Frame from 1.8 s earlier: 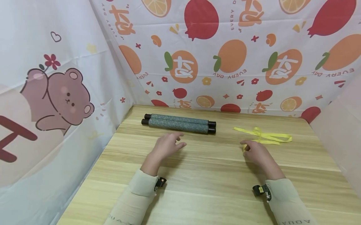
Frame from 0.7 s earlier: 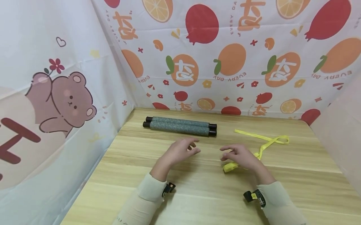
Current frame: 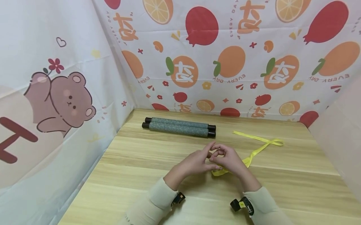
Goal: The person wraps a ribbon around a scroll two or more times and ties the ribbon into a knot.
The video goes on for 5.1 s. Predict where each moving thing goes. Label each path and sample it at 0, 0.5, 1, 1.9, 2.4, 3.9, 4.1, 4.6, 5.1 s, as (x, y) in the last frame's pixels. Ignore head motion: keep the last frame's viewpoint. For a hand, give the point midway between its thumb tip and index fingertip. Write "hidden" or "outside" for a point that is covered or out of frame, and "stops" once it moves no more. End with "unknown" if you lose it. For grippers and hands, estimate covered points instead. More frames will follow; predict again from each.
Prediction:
yellow ribbon: (252, 155) (252, 155) (251, 155) (216, 163) (219, 163) (214, 159) (214, 159) stops
left hand: (210, 154) (209, 156) (203, 162) (163, 156) (146, 154) (130, 151) (131, 151) (146, 147) (150, 154)
right hand: (200, 155) (202, 156) (201, 161) (228, 163) (248, 165) (280, 169) (281, 171) (261, 164) (240, 165)

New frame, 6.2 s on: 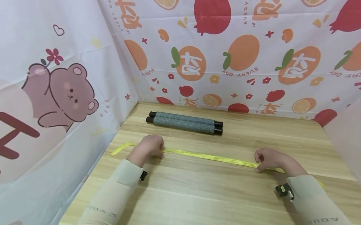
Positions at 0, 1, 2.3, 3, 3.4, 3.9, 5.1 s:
green rolled scroll with dark ends: (184, 123) (181, 123) (185, 128) (181, 125) (180, 134) (185, 138) (203, 148)
yellow ribbon: (214, 158) (241, 170) stops
left hand: (151, 154) (151, 155) (159, 144) (167, 121) (166, 117) (172, 118) (197, 127)
right hand: (248, 168) (194, 126) (194, 135) (190, 143) (187, 154) (199, 161) (198, 182)

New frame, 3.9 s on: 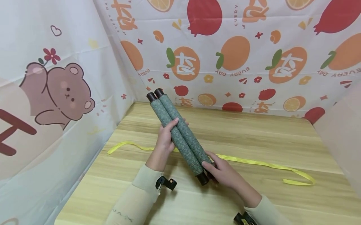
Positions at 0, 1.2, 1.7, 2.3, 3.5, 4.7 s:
green rolled scroll with dark ends: (180, 136) (198, 144) (207, 151) (203, 157) (211, 159) (210, 159)
left hand: (167, 116) (191, 124) (202, 131) (196, 121) (206, 134) (209, 138)
right hand: (193, 157) (193, 178) (194, 172) (188, 178) (196, 159) (199, 164)

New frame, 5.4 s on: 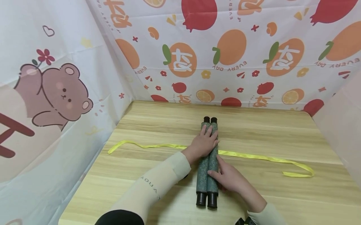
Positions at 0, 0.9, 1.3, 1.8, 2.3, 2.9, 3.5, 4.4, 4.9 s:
left hand: (209, 137) (208, 143) (203, 153) (189, 148) (177, 149) (177, 153) (177, 154) (166, 135) (164, 140)
right hand: (203, 162) (202, 163) (202, 162) (212, 156) (222, 153) (224, 155) (221, 156) (232, 145) (233, 149)

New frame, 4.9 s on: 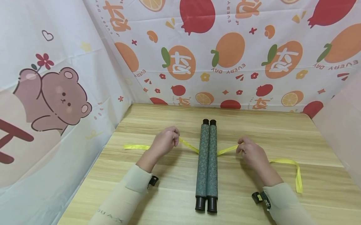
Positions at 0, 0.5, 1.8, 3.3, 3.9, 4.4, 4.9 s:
yellow ribbon: (220, 153) (220, 152) (221, 153) (221, 139) (220, 144) (218, 145) (213, 143)
left hand: (163, 143) (162, 135) (179, 124) (211, 138) (211, 142) (210, 136) (204, 127)
right hand: (233, 152) (234, 142) (235, 130) (211, 131) (207, 129) (211, 131) (209, 139)

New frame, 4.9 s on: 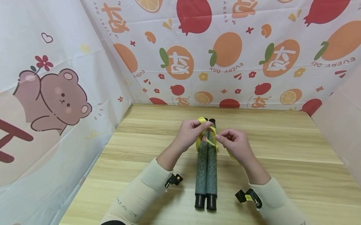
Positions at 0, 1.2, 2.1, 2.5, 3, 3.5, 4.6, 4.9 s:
yellow ribbon: (211, 141) (213, 142) (212, 138) (211, 136) (210, 130) (208, 134) (207, 147) (207, 148)
left hand: (202, 126) (204, 137) (203, 137) (201, 134) (184, 125) (164, 120) (146, 124) (139, 124)
right hand: (207, 138) (206, 134) (205, 135) (206, 132) (221, 126) (225, 128) (242, 137) (240, 140)

